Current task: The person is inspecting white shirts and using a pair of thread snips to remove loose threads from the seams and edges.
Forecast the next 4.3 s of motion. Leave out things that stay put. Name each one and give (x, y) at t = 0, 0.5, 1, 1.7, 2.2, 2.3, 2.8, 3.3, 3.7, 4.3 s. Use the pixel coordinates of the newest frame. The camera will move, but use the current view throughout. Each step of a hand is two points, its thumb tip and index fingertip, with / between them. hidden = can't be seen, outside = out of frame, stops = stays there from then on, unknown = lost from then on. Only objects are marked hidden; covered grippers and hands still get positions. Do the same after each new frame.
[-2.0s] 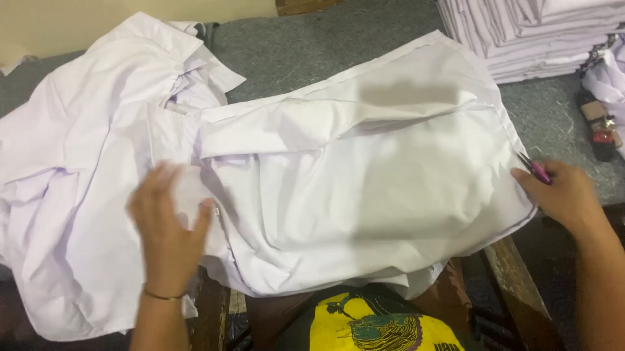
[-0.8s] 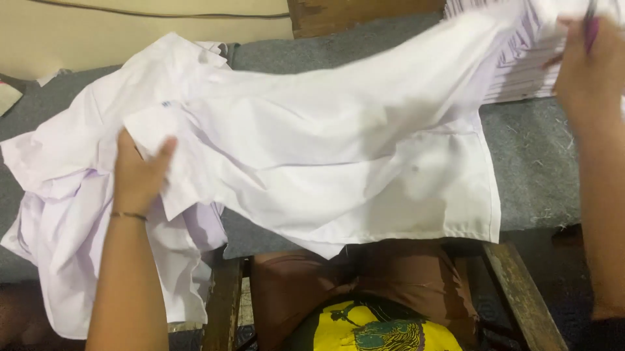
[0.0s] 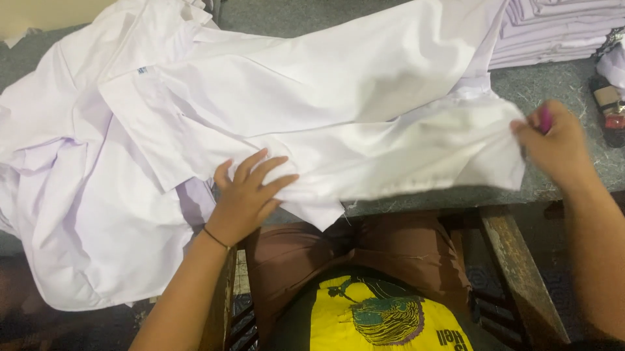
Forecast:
white collared shirt: (312, 117) (316, 108) (314, 107) (304, 109) (304, 107) (305, 107) (306, 109) (313, 106) (328, 130) (332, 137)
pink and black thread snips: (544, 119) (543, 89) (354, 190) (359, 185) (381, 163) (389, 160) (407, 157) (438, 149) (453, 167) (471, 125)
left hand: (280, 199)/(294, 179) (304, 190)/(318, 178) (331, 219)/(326, 202) (336, 212)/(328, 199) (340, 208)/(341, 190) (339, 211)/(337, 183) (319, 197)/(321, 169) (284, 179)/(285, 176) (305, 228)/(302, 227) (317, 185)/(322, 178)
right hand: (517, 127)/(535, 130) (524, 93)/(548, 100) (341, 207)/(350, 196) (349, 202)/(350, 198) (357, 186)/(374, 179) (367, 184)/(387, 176) (385, 175)/(399, 167) (434, 162)/(430, 156) (439, 185)/(449, 184) (458, 142)/(460, 133)

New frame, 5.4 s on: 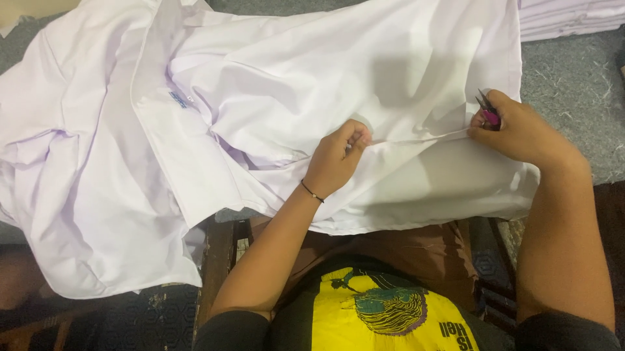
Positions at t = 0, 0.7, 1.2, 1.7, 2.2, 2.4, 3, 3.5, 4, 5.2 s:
pink and black thread snips: (488, 111) (419, 143) (388, 146) (385, 146) (385, 146) (408, 132) (458, 110) (457, 107) (452, 118) (431, 139)
left hand: (364, 139)/(367, 142) (356, 133)/(356, 141) (363, 131)/(361, 140) (361, 133)/(361, 141) (362, 135)/(360, 141) (344, 127)/(348, 134) (422, 176)/(418, 171) (415, 139)/(414, 133) (422, 127)/(421, 128) (416, 113)/(407, 117)
right hand: (471, 130)/(483, 125) (412, 158)/(410, 144) (384, 153)/(391, 143) (384, 151)/(391, 146) (385, 149)/(388, 145) (401, 140)/(406, 129) (466, 112)/(462, 116) (468, 110)/(459, 112) (453, 123)/(454, 115) (422, 145)/(426, 134)

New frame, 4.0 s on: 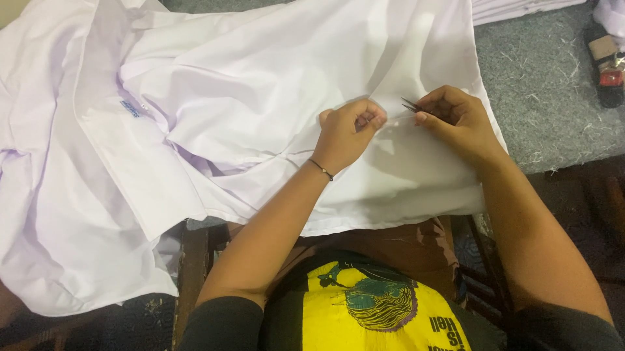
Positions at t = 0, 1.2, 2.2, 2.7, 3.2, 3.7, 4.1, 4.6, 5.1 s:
pink and black thread snips: (416, 107) (396, 130) (428, 85) (410, 99) (411, 123) (404, 125) (413, 117) (411, 108) (484, 73)
left hand: (385, 118)/(385, 120) (375, 105)/(369, 109) (393, 128)/(388, 121) (382, 113)/(379, 114) (378, 108)/(373, 114) (374, 105)/(370, 113) (361, 96)/(361, 104) (328, 81)/(329, 88) (387, 132)/(396, 122)
right hand: (417, 112)/(418, 104) (388, 137)/(391, 126) (435, 91)/(429, 87) (412, 103)/(414, 97) (398, 130)/(402, 117) (393, 134)/(397, 120) (402, 118)/(406, 108) (408, 115)/(409, 107) (470, 78)/(478, 79)

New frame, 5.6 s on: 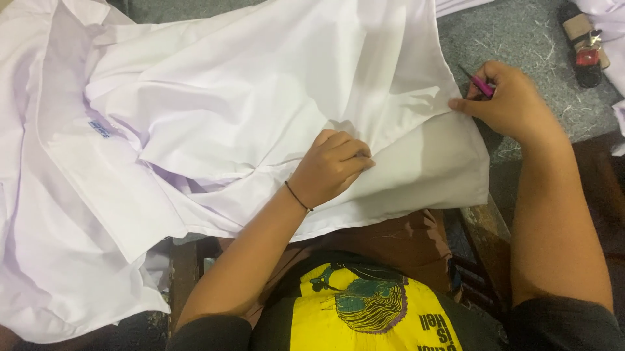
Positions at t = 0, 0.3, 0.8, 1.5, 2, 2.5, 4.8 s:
white collared shirt: (273, 125) (273, 126) (273, 126) (274, 123) (267, 125) (277, 124) (269, 147)
pink and black thread snips: (478, 84) (477, 88) (479, 85) (478, 85) (471, 90) (499, 79) hidden
left hand: (370, 158)/(363, 168) (359, 164)/(362, 166) (398, 260)/(399, 256) (307, 183)/(306, 166) (262, 187)/(260, 184) (247, 201)/(251, 191) (189, 192)/(185, 188)
right hand: (453, 104)/(477, 100) (455, 104)/(472, 101) (453, 106)/(473, 100) (451, 104)/(470, 100) (448, 100)/(469, 106) (475, 84)/(505, 93) unknown

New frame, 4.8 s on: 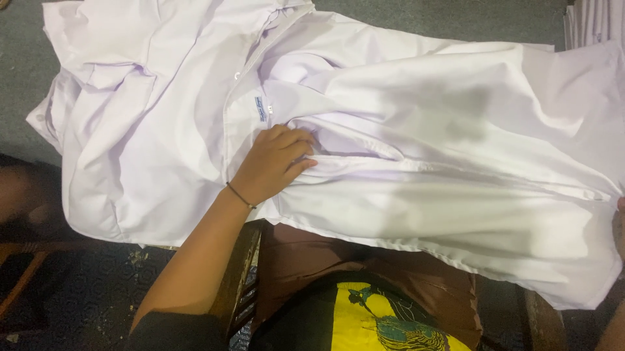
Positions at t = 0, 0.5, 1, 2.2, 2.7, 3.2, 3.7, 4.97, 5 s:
white collared shirt: (410, 156) (411, 157) (412, 157) (400, 136) (402, 136) (409, 135) (416, 140) (407, 132) (408, 133)
pink and black thread snips: hidden hidden hidden (430, 170) (429, 184) (429, 191) (437, 189) (546, 182) (553, 182)
left hand: (314, 161)/(309, 156) (302, 168)/(295, 173) (354, 170)/(365, 168) (358, 240)/(375, 230) (351, 163)/(353, 148) (370, 162)/(381, 150) (363, 140)/(358, 146) (324, 139)/(323, 111) (320, 142)/(322, 118)

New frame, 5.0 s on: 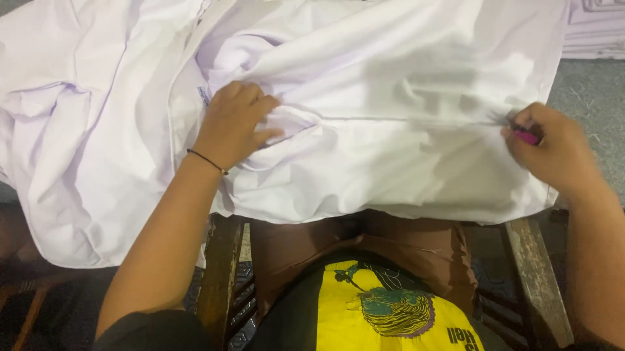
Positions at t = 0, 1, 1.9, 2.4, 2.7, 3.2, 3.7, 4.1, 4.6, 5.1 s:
white collared shirt: (366, 107) (362, 81) (357, 83) (359, 83) (355, 82) (358, 80) (352, 83) (354, 83) stops
pink and black thread snips: (520, 132) (474, 139) (533, 115) (528, 114) (525, 114) (525, 115) (521, 115) stops
left hand: (278, 133)/(275, 107) (366, 156)/(375, 132) (464, 286)/(490, 253) (419, 272)/(445, 218) (379, 215)/(383, 159) (328, 180)/(335, 163) (328, 220)/(341, 212) (334, 238)/(351, 216) (311, 238)/(312, 183) (223, 176)/(223, 158)
right hand: (507, 135)/(516, 138) (457, 140)/(465, 138) (501, 115)/(520, 122) (495, 113)/(511, 121) (491, 117)/(512, 120) (491, 117)/(510, 121) (489, 119)/(507, 124) stops

